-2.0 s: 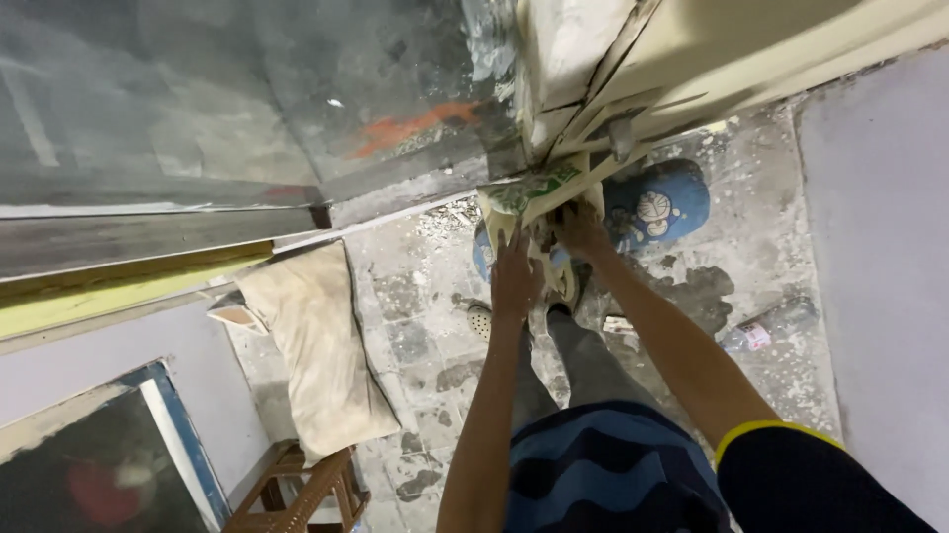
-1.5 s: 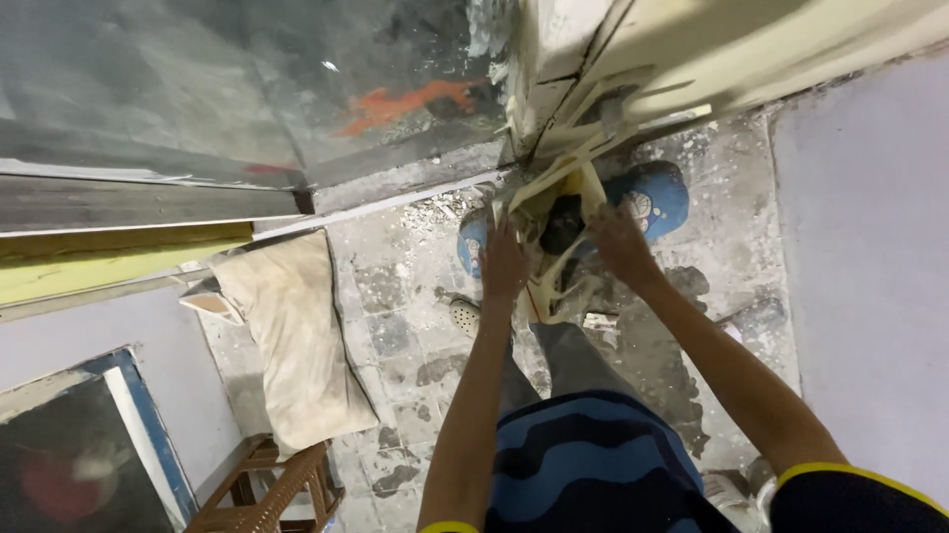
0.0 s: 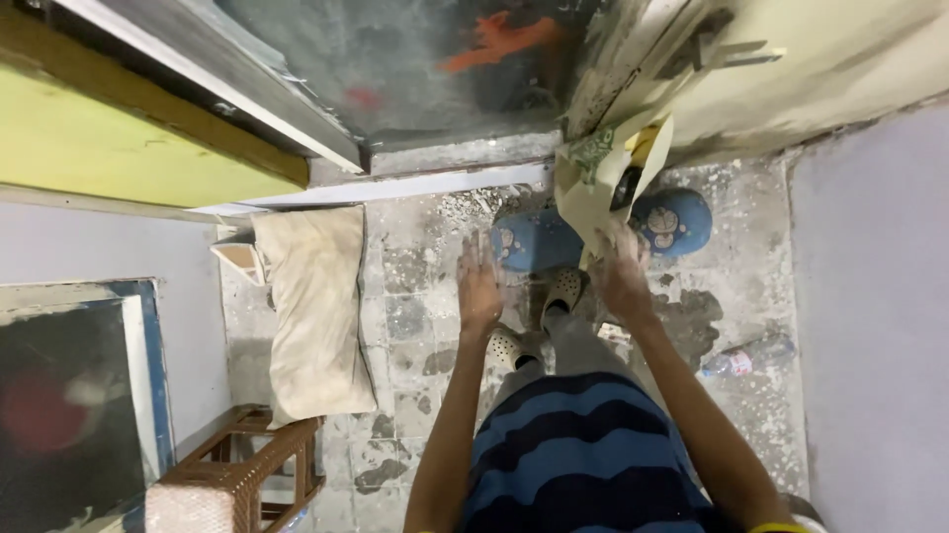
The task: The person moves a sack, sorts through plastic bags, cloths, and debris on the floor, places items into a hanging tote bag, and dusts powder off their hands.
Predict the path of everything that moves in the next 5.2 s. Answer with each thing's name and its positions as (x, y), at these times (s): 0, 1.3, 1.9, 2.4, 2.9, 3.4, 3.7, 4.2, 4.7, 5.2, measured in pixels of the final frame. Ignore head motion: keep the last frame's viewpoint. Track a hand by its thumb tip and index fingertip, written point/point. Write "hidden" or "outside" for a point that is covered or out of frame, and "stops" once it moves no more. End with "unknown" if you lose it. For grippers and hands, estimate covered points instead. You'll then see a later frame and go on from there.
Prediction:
small white scrap: hidden (518, 163) (536, 200) (530, 190) (518, 192) (513, 155) (547, 159) (627, 161) (695, 127) (675, 113)
left hand: (500, 264)/(484, 231) (486, 206)/(483, 186) (492, 228)/(490, 207) (490, 226)/(486, 207) (482, 204)/(476, 182) (468, 168)/(462, 137) (491, 175)/(490, 144) (577, 165)/(579, 132) (640, 153)/(651, 122) (625, 156)/(627, 120)
right hand: (589, 260)/(598, 229) (530, 206)/(533, 191) (533, 205)/(535, 196) (529, 209)/(531, 200) (520, 203)/(522, 203) (515, 162)/(519, 151) (540, 165)/(542, 155) (640, 156)/(644, 145) (705, 131)/(708, 119) (686, 111)/(686, 105)

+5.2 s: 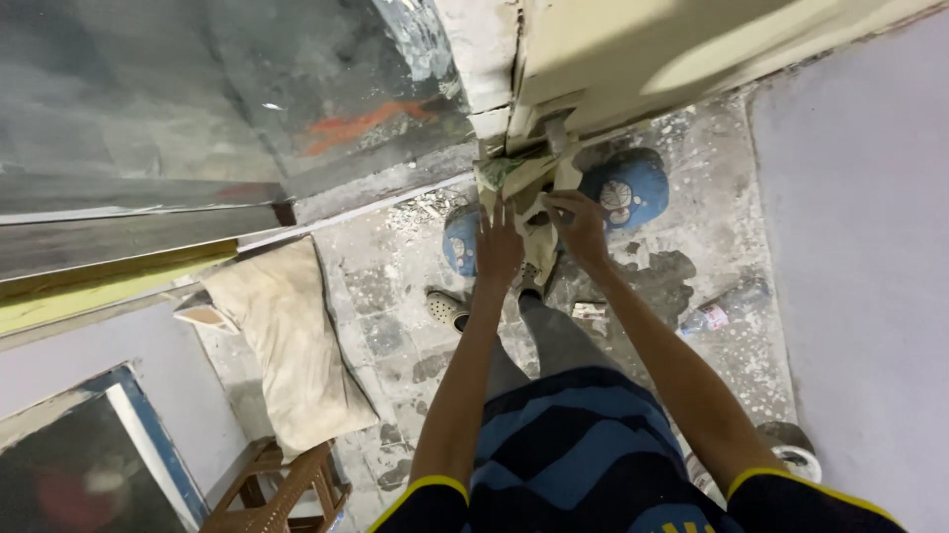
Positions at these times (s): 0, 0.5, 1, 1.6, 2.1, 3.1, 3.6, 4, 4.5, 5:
left hand: (513, 235)/(506, 199) (520, 235)/(506, 201) (521, 234)/(509, 197) (505, 305)/(481, 275) (393, 411)/(345, 394) outside outside outside outside (90, 487)/(68, 487)
right hand: (546, 206)/(546, 196) (528, 170)/(537, 170) (544, 222)/(541, 197) (553, 290)/(553, 264) (445, 381)/(439, 354) outside outside outside outside (69, 440)/(56, 422)

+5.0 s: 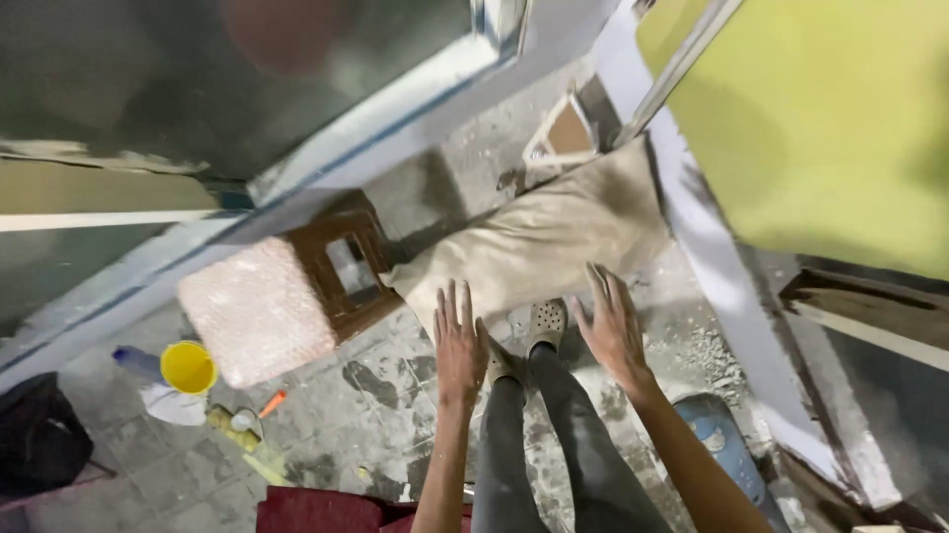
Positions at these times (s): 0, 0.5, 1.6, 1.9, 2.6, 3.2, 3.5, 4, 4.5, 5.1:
beige pillow-like sack: (541, 240) (567, 251) (589, 298) (649, 291) (660, 240) stops
small blue and white wrapper: hidden hidden (501, 157) (501, 157) (501, 157) (501, 157) (501, 157) (490, 165) (544, 160) (683, 270)
left hand: (479, 323)/(463, 285) (481, 295)/(471, 268) (515, 310)/(511, 278) (545, 298)/(541, 266) (499, 235)/(493, 211) (492, 215)/(484, 195) (483, 211)/(472, 194) (481, 215)/(468, 196) (501, 204)/(491, 175) (583, 275)/(590, 225)
right hand: (573, 297)/(593, 262) (531, 282)/(539, 246) (602, 312)/(606, 315) (687, 329)/(682, 318) (568, 234)/(573, 231) (529, 196)/(536, 184) (495, 185)/(501, 174) (500, 183)/(500, 182) (550, 180)/(553, 181) (673, 267)/(671, 254)

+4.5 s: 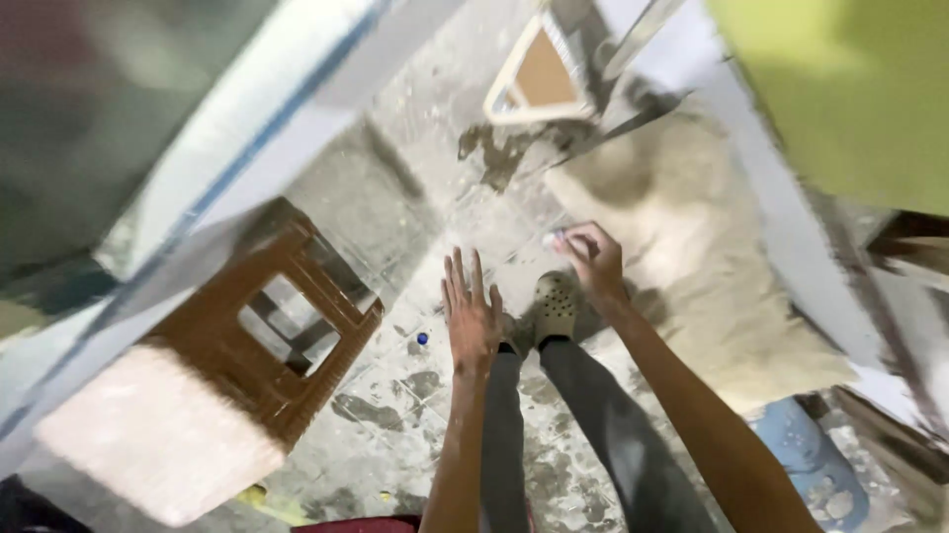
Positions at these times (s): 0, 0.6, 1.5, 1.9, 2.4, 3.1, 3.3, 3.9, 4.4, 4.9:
small blue and white wrapper: (553, 238) outside outside outside outside outside outside hidden hidden hidden
left hand: (494, 282)/(470, 246) outside outside outside outside outside outside outside outside outside
right hand: (559, 234)/(564, 232) (865, 509)/(846, 463) outside outside outside outside outside outside outside outside

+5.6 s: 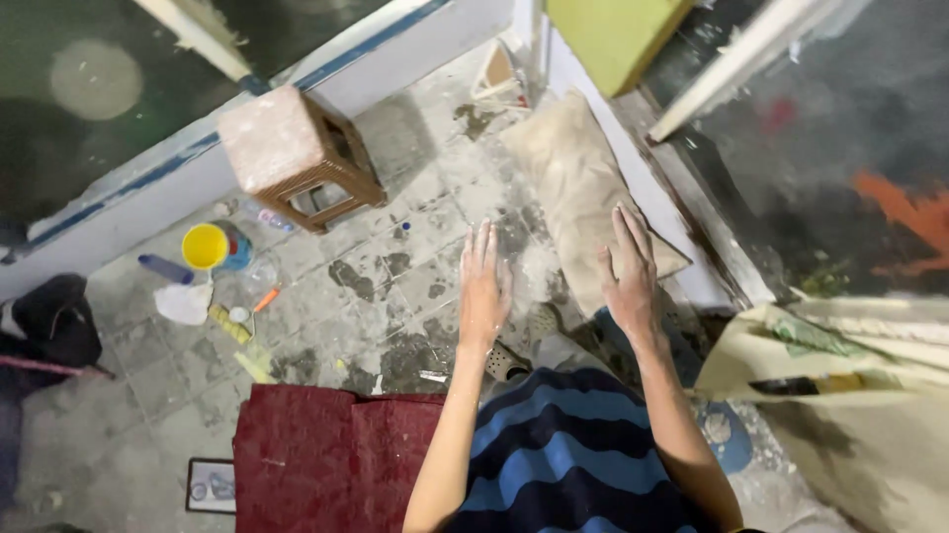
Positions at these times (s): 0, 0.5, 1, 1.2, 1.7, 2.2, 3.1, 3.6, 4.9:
blue bottle cap: (406, 227) (406, 227) (406, 227) (406, 227) (406, 227) (406, 227) (409, 222) (401, 194) (500, 231)
left hand: (506, 267)/(490, 225) (356, 226)/(327, 188) (255, 171)/(220, 135) (249, 148)/(218, 111) (264, 110)/(246, 77) (333, 160)/(323, 139) (351, 197)/(343, 180) (332, 168)/(326, 149) (405, 191)/(422, 161)
right hand: (604, 249)/(617, 209) (436, 181)/(434, 146) (326, 121)/(320, 88) (310, 99)/(304, 67) (308, 71)/(309, 45) (367, 153)/(369, 139) (382, 194)/(379, 188) (357, 158)/(357, 141) (436, 205)/(457, 203)

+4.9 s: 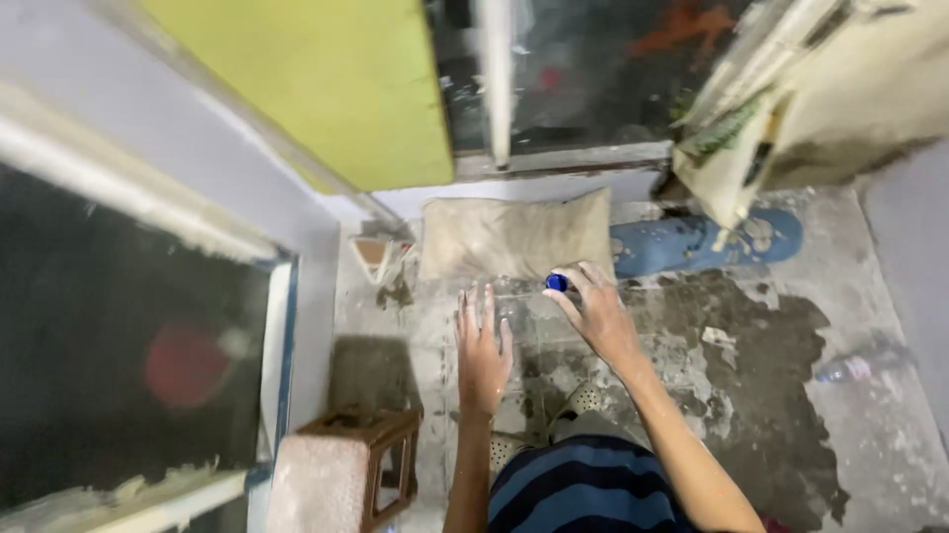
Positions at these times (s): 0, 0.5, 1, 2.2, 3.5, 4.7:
blue bottle cap: (556, 281) (728, 303) (834, 285) (871, 176) hidden hidden
left hand: (504, 322)/(488, 287) (676, 293)/(677, 259) (794, 238)/(807, 200) (899, 139)/(892, 111) (879, 141)/(864, 109) (636, 277)/(604, 257)
right hand: (547, 295)/(558, 273) (758, 305)/(780, 279) (881, 269)/(900, 248) (921, 141)/(927, 137) (948, 106)/(946, 87) (691, 224)/(673, 206)

